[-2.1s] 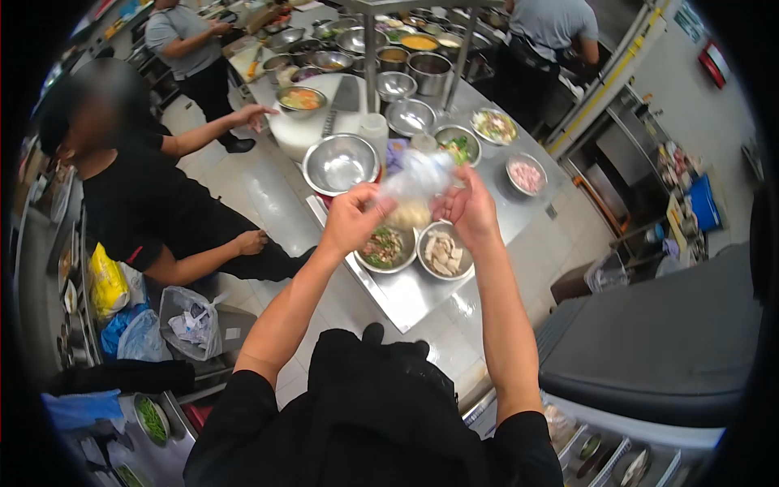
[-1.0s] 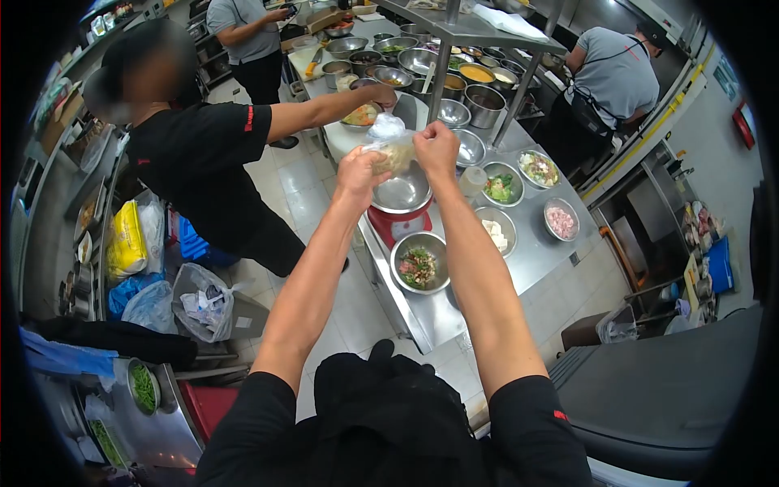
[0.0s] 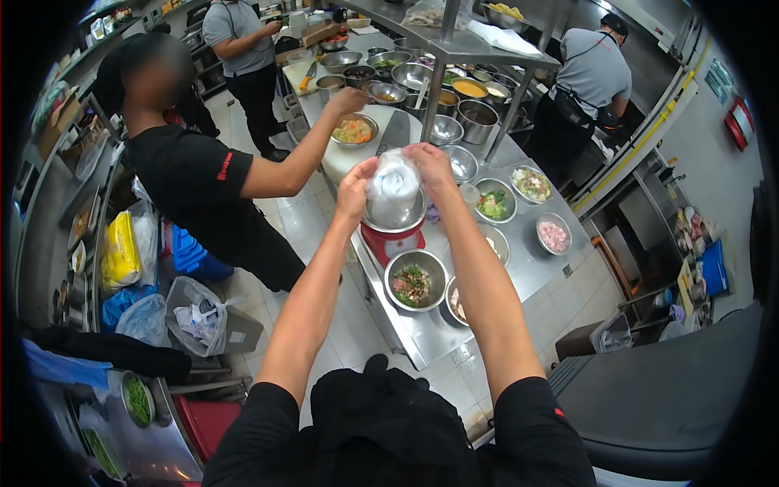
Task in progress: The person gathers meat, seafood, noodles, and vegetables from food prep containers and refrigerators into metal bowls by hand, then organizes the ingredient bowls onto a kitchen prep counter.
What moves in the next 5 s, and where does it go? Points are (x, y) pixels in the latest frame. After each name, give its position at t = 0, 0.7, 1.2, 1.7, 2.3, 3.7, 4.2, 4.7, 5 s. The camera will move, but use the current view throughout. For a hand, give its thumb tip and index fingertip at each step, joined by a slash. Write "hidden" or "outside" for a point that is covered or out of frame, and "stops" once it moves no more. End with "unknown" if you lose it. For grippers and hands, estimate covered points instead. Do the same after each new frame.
steel noodle bowl: (393, 209) (393, 209) (393, 209) (393, 209) (393, 209) (379, 190) (522, 372) (524, 449) (524, 449)
small portion of noodles: hidden hidden (389, 219) (389, 217) (389, 217) (375, 194) (517, 371) (519, 448) (519, 448)
left hand: (369, 183)/(377, 159) (380, 172)/(380, 166) (388, 169)/(386, 167) (385, 174)/(380, 173) (376, 153)/(373, 146) (355, 193)/(351, 192) (519, 380)/(524, 366) (531, 448)/(535, 445) (532, 447)/(536, 444)
right hand: (406, 151)/(404, 151) (398, 152)/(399, 149) (415, 156)/(416, 153) (414, 158)/(414, 155) (421, 138)/(420, 140) (503, 404)/(504, 401) outside outside outside

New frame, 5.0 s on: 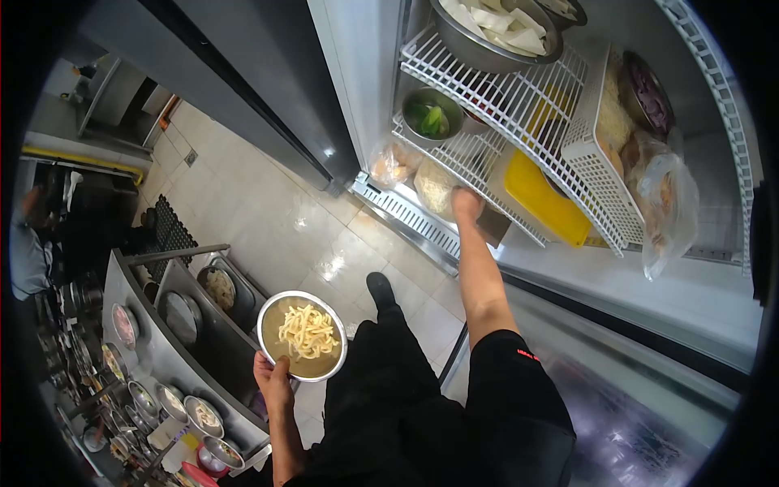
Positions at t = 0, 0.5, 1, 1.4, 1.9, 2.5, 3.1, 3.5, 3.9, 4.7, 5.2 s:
steel noodle bowl: (302, 336) (293, 339) (309, 342) (308, 341) (317, 333) (390, 291) (444, 233) (438, 244) (436, 241) (376, 294) (367, 312)
small portion of noodles: (308, 331) (303, 333) (315, 336) (317, 338) (323, 330) (388, 290) (439, 235) (433, 247) (433, 243) (372, 295) (366, 312)
left hand: (284, 356)/(278, 351) (281, 361)/(275, 353) (291, 361)/(286, 355) (293, 362)/(287, 357) (300, 355)/(295, 349) (364, 281)/(364, 271) (432, 216)/(453, 196) (424, 225)/(444, 203) (421, 225)/(440, 199) (351, 286)/(355, 258) (345, 304)/(347, 278)
right hand: (458, 186)/(466, 184) (475, 179)/(470, 185) (463, 186)/(465, 177) (456, 182)/(462, 179) (470, 209)/(461, 212) (454, 192)/(461, 186) (473, 220)/(468, 218) (461, 197)/(468, 193) (496, 217)/(497, 220) (496, 255)/(502, 254) (435, 193)/(440, 185)

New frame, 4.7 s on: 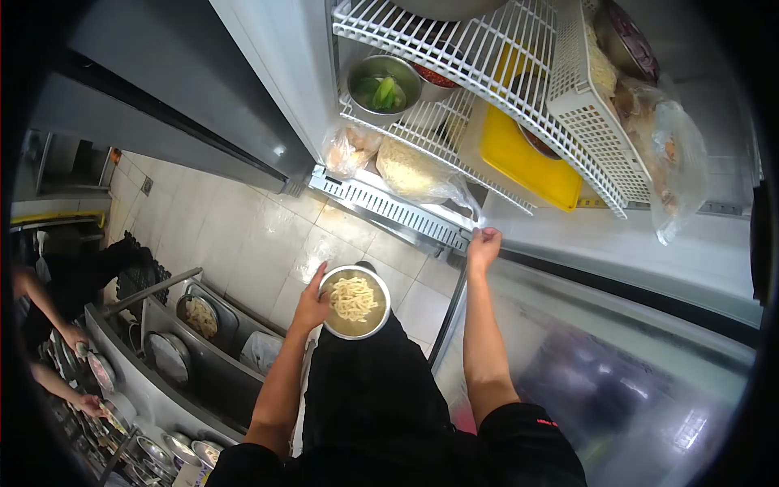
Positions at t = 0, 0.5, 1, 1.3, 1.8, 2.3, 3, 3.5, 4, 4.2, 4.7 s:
steel noodle bowl: (354, 302) (350, 323) (350, 324) (356, 318) (351, 316) (361, 310) (375, 275) (400, 250) (418, 234) (426, 229) (434, 224)
small portion of noodles: (352, 298) (349, 319) (348, 319) (355, 314) (348, 311) (359, 306) (371, 273) (394, 251) (414, 234) (420, 228) (426, 224)
large clear bag of noodles: (416, 170) (399, 169) (398, 165) (398, 164) (401, 166) (402, 170) stops
handful of noodles: hidden hidden hidden hidden hidden hidden hidden hidden (449, 187) (460, 184) (514, 221)
left hand: (326, 295)/(325, 263) (324, 316)/(321, 287) (323, 317)/(323, 290) (331, 311)/(332, 286) (325, 309)/(325, 285) (336, 303)/(338, 283) (346, 279)/(346, 259) (376, 261)/(371, 237) (396, 245)/(393, 220) (403, 238)/(398, 213) (402, 216)/(397, 209)
right hand: (479, 231)/(486, 229) (401, 175)/(405, 164) (403, 162)/(409, 153) (404, 158)/(408, 152) (426, 176)/(433, 172) (434, 175)/(439, 168) (439, 184)/(444, 178) (422, 172)/(425, 170) (444, 192)/(453, 183) (464, 190)/(471, 180) (506, 229)/(523, 216)

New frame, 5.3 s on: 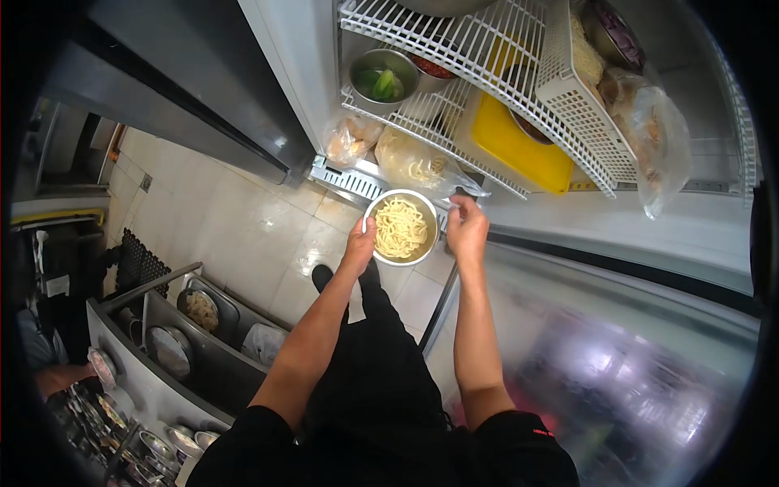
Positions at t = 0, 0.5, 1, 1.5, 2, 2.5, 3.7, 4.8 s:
steel noodle bowl: (400, 226) (359, 254) (339, 239) (367, 268) hidden hidden hidden (214, 345)
large clear bag of noodles: (416, 162) (414, 166) (409, 155) (419, 197) stops
handful of noodles: (400, 226) (359, 254) (339, 239) (366, 270) hidden hidden hidden (209, 350)
glass refrigerator door: (590, 359) (590, 359) (590, 359) (590, 359) (590, 359) (590, 359) (590, 359) (614, 486)
left hand: (372, 217)/(377, 215) (327, 251)/(337, 247) (306, 246)/(316, 241) (316, 268)/(328, 249) unknown
right hand: (449, 213)/(450, 199) (444, 192)/(451, 182) (401, 163)/(419, 147) (455, 221)/(457, 208) unknown

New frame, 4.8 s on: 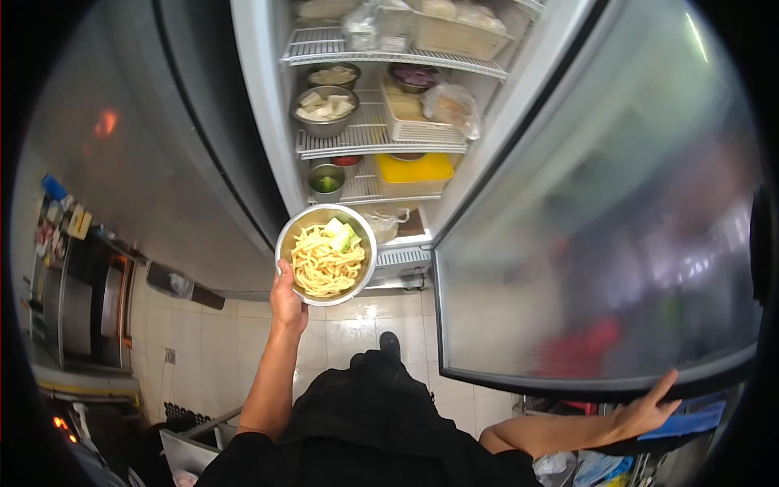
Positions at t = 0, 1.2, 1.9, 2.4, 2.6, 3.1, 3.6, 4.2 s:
steel noodle bowl: (326, 253) (191, 360) (234, 459) (350, 475) (392, 473) (376, 469) outside (369, 485)
handful of noodles: (324, 261) (189, 372) (238, 467) (354, 478) (396, 476) (381, 473) hidden hidden
green cabbage pieces: (342, 235) (187, 339) (216, 451) (334, 476) (377, 473) (359, 465) hidden hidden
glass refrigerator door: (609, 237) (474, 56) (305, 208) hidden hidden hidden hidden hidden
left hand: (280, 260)/(298, 248) (173, 395)/(174, 374) outside/(248, 481) outside outside/(409, 486) outside outside outside
right hand: (678, 371)/(682, 377) (231, 201)/(252, 138) (211, 123)/(246, 77) (265, 415)/(252, 420) (331, 475)/(327, 474) (303, 479)/(300, 475) outside outside

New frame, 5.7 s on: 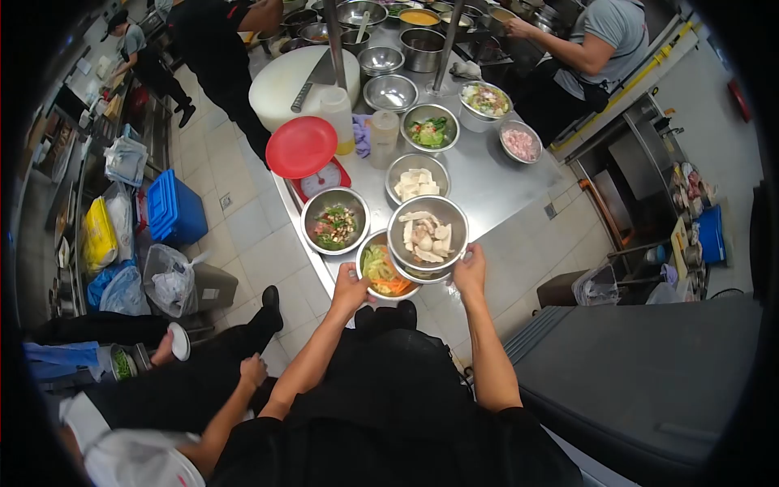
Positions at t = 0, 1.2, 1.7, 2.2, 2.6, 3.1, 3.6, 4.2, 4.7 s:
steel noodle bowl: (425, 253) (397, 248) (404, 252) (404, 252) (404, 252) hidden hidden hidden hidden
steel bowl of sliced meat and seafood: (427, 234) (400, 234) (412, 241) stops
steel bowl of shredded carrot and vegetables: (386, 267) (402, 272) (405, 276) (405, 276) (405, 276) hidden hidden hidden hidden
steel bowl of meat and chopped peppers: (335, 222) (335, 222) (348, 206) (404, 189) (413, 181) stops
steel bowl of tofu: (417, 180) (417, 180) (420, 183) (468, 197) stops
steel bowl of pink raw meat: (520, 142) (520, 142) (520, 142) (520, 142) (520, 142) (520, 139) (489, 87) stops
white bowl: (480, 119) (480, 119) (480, 119) (480, 119) (480, 119) (480, 119) (480, 119) (531, 158) (529, 167)
left hand: (370, 279)/(360, 268) (345, 237)/(353, 249) (333, 228)/(321, 222) (379, 197)/(374, 188) (374, 199)/(365, 190) (277, 377)/(275, 376) (325, 415)/(324, 416) (316, 377)/(313, 374) (323, 372)/(320, 370)
right hand: (453, 255)/(461, 249) (417, 247)/(426, 221) (443, 198)/(447, 205) (481, 217)/(480, 224) (491, 215)/(492, 221) (523, 150)/(527, 153) (496, 101)/(499, 104) (546, 174)/(551, 170) (536, 183)/(542, 176)

